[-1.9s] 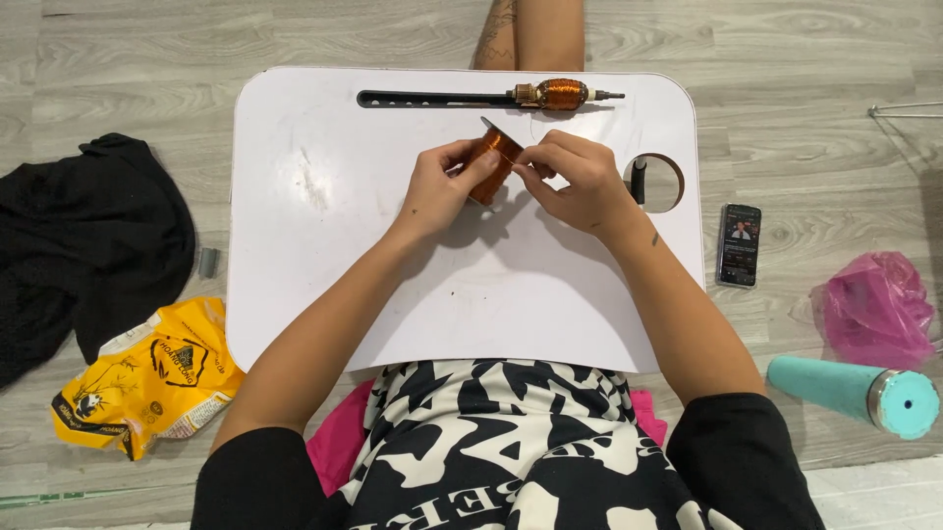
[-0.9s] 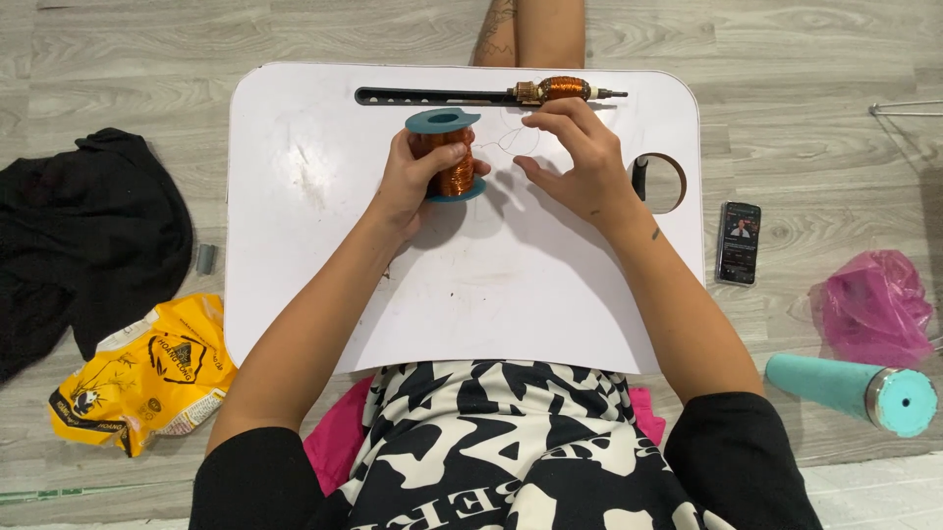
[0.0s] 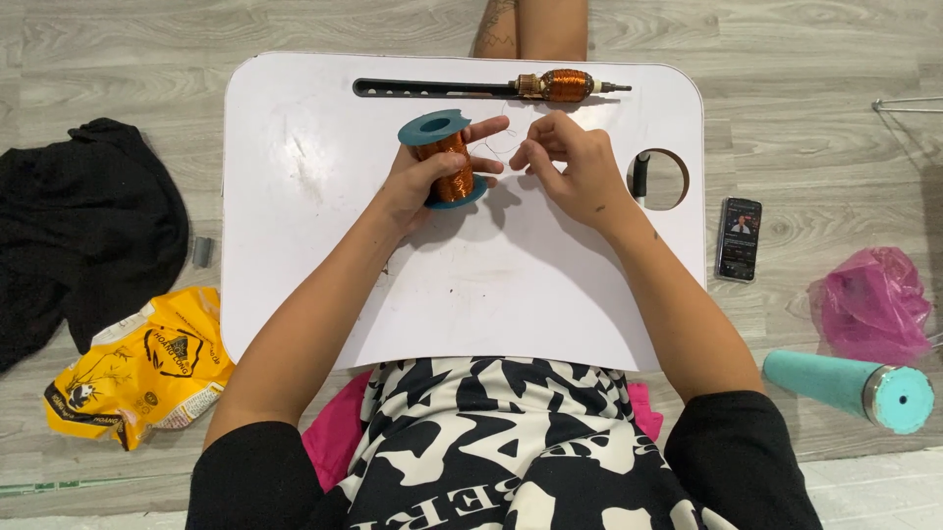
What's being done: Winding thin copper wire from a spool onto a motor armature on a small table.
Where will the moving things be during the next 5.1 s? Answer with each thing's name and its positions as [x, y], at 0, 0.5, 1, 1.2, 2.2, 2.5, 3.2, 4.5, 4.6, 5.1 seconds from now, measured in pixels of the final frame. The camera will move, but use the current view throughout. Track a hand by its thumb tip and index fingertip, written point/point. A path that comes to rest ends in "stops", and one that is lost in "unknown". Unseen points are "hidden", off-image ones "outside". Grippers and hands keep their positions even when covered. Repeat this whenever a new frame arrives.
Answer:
teal spool of copper wire: [445, 159] [447, 162] [462, 176] [459, 173] [459, 170] [459, 170] [464, 174] [457, 161] stops
left hand: [468, 158]/[470, 139] [468, 168]/[475, 148] [492, 197]/[500, 169] [481, 190]/[493, 161] [485, 188]/[490, 159] [483, 185]/[488, 162] [485, 190]/[491, 164] [480, 171]/[482, 152] stops
right hand: [525, 141]/[529, 142] [535, 143]/[525, 135] [548, 136]/[533, 130] [535, 151]/[534, 132] [546, 146]/[536, 150] [544, 150]/[535, 146] [543, 145]/[537, 151] [538, 167]/[530, 162] [536, 161]/[529, 157] [535, 162]/[536, 165]

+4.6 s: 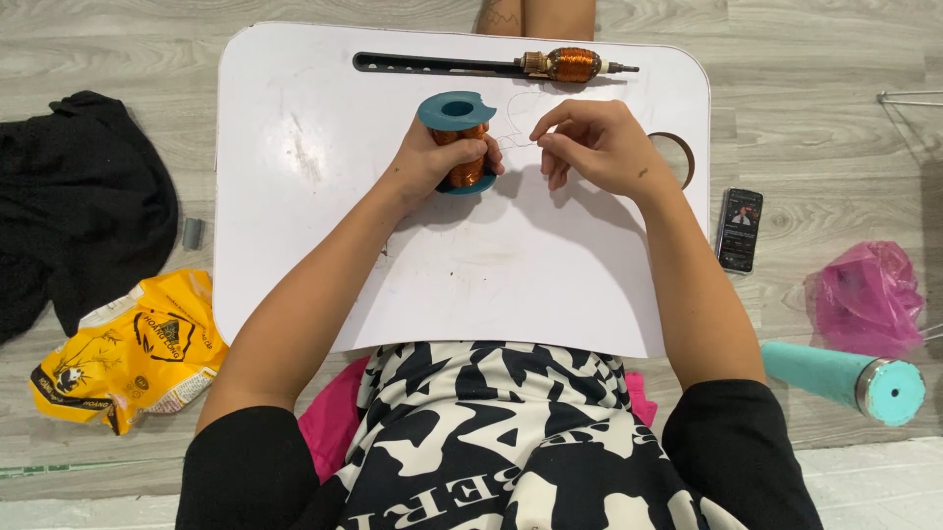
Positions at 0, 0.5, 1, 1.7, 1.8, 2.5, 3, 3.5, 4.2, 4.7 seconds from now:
teal spool of copper wire: [461, 143] [463, 143] [459, 142] [458, 142] [457, 143] [454, 137] [441, 134] [446, 135] [459, 147] [465, 153]
left hand: [485, 153]/[488, 131] [487, 151]/[489, 132] [484, 148]/[484, 131] [482, 149]/[481, 132] [482, 147]/[482, 130] [476, 143]/[477, 123] [465, 135]/[467, 114] [472, 141]/[473, 118] [490, 163]/[481, 143] [492, 171]/[481, 160]
right hand: [543, 145]/[537, 141] [543, 146]/[543, 149] [542, 145]/[536, 144] [536, 134]/[532, 130] [537, 143]/[534, 136] [545, 128]/[537, 109] [543, 142]/[544, 151] [540, 142]/[535, 129] [504, 151]/[501, 140] [498, 152]/[489, 148]

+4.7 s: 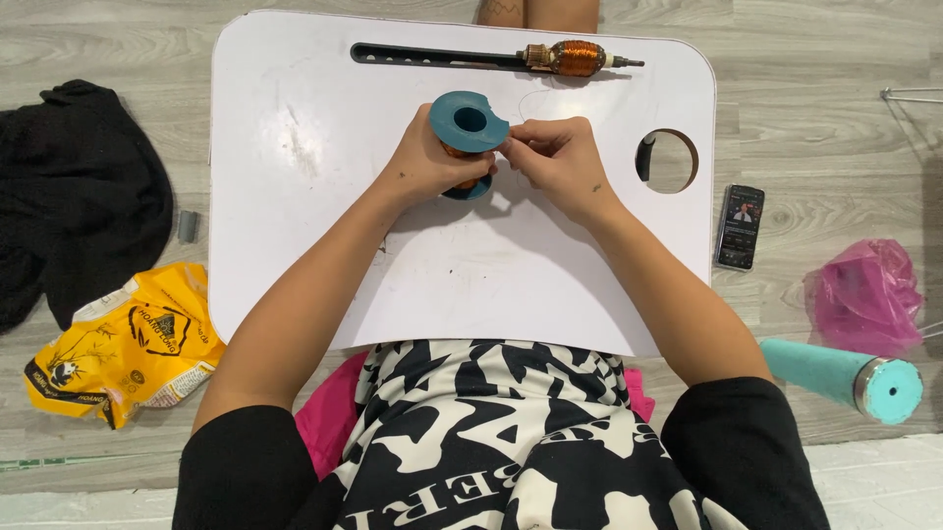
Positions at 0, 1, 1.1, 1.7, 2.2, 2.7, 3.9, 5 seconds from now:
teal spool of copper wire: [469, 144] [470, 144] [469, 144] [467, 156] [460, 148] [466, 152] [450, 139] [457, 138]
left hand: [496, 164]/[485, 152] [493, 156]/[494, 128] [496, 156]/[494, 130] [496, 167]/[484, 138] [498, 159]/[477, 130] [505, 163]/[481, 135] [487, 139]/[460, 115] [497, 148]/[472, 118]
right hand: [502, 144]/[493, 140] [545, 123]/[549, 122] [544, 126]/[551, 123] [535, 145]/[541, 141] [526, 153]/[535, 92] [513, 151]/[531, 140] [505, 165]/[509, 149] [514, 159]/[521, 154]

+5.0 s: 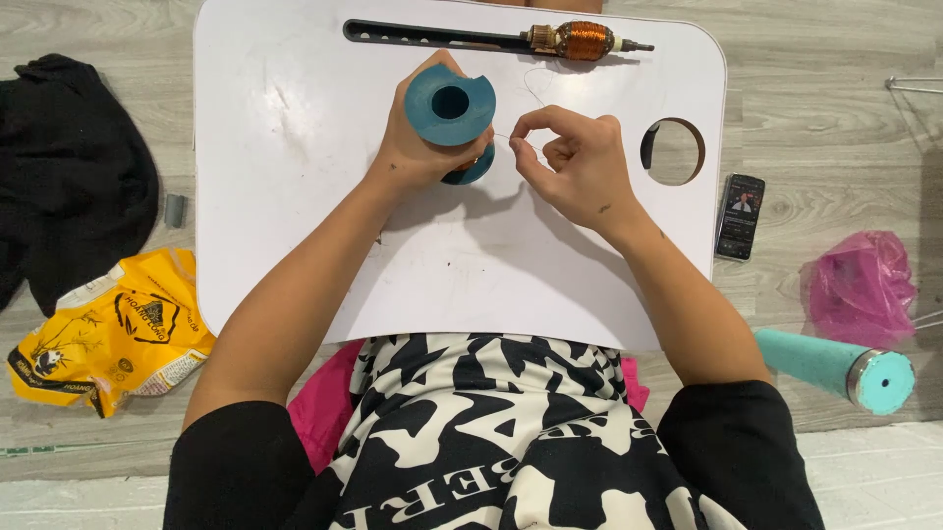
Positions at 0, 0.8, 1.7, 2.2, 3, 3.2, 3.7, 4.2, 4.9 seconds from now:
teal spool of copper wire: [455, 125] [365, 80] [208, 51] [254, 59] [446, 134] [452, 131] [456, 132] [454, 127] [451, 125]
left hand: [496, 137]/[470, 105] [412, 109]/[379, 58] [254, 52]/[226, 14] [304, 79]/[269, 15] [476, 169]/[462, 115] [483, 170]/[466, 116] [482, 168]/[469, 118] [482, 163]/[464, 115] [481, 161]/[461, 114]
right hand: [515, 148]/[521, 143] [521, 138]/[524, 138] [533, 110]/[567, 145] [520, 129]/[520, 135] [500, 173]/[511, 136] [491, 162]/[505, 128] [501, 170]/[504, 117] [492, 165]/[499, 114] [490, 159]/[490, 107]

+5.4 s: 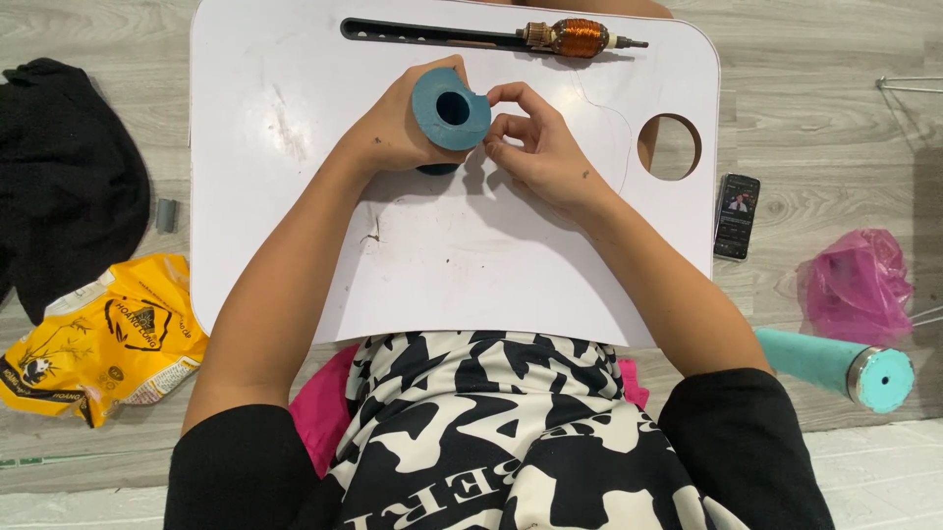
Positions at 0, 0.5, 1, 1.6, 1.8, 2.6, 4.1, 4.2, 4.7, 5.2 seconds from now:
right hand: [486, 153]/[481, 100] [476, 159]/[469, 89] [488, 164]/[484, 77] [487, 162]/[479, 69] [493, 165]/[482, 71] [488, 150]/[485, 78] [490, 163]/[483, 80] [489, 163]/[480, 85] [491, 163]/[477, 96] [486, 160]/[481, 101]

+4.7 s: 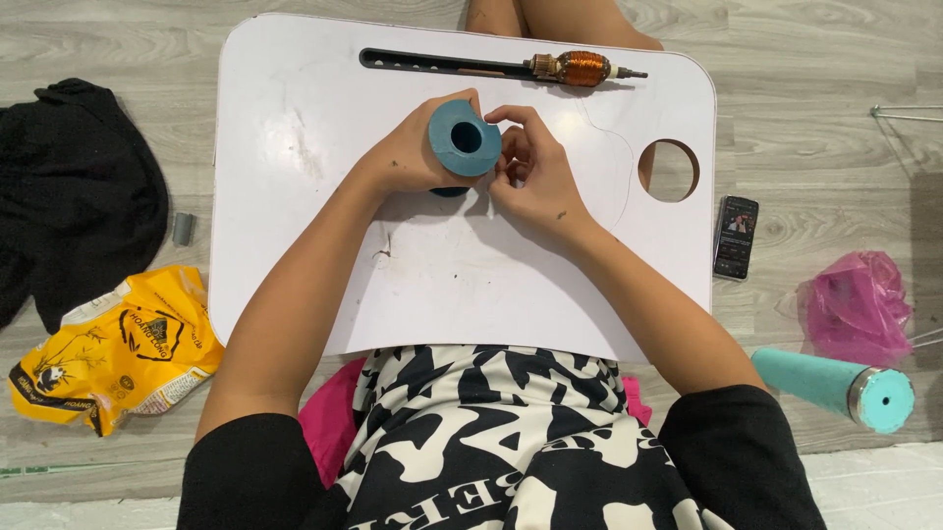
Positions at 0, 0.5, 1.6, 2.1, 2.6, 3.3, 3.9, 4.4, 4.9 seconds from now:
teal spool of copper wire: [461, 149] [461, 149] [459, 150] [458, 152] [456, 149] [462, 152] [461, 152] [456, 145] [442, 131]
left hand: [485, 183]/[470, 141] [485, 183]/[467, 142] [481, 187]/[471, 141] [478, 189]/[468, 143] [472, 188]/[467, 139] [482, 187]/[471, 148] [480, 189]/[471, 143] [482, 181]/[465, 137] [478, 154]/[461, 114]
right hand: [497, 181]/[485, 118] [493, 178]/[489, 123] [500, 188]/[484, 118] [502, 189]/[480, 119] [503, 192]/[488, 110] [519, 169]/[512, 108] [500, 186]/[494, 118] [513, 179]/[511, 112] [529, 167]/[533, 95]

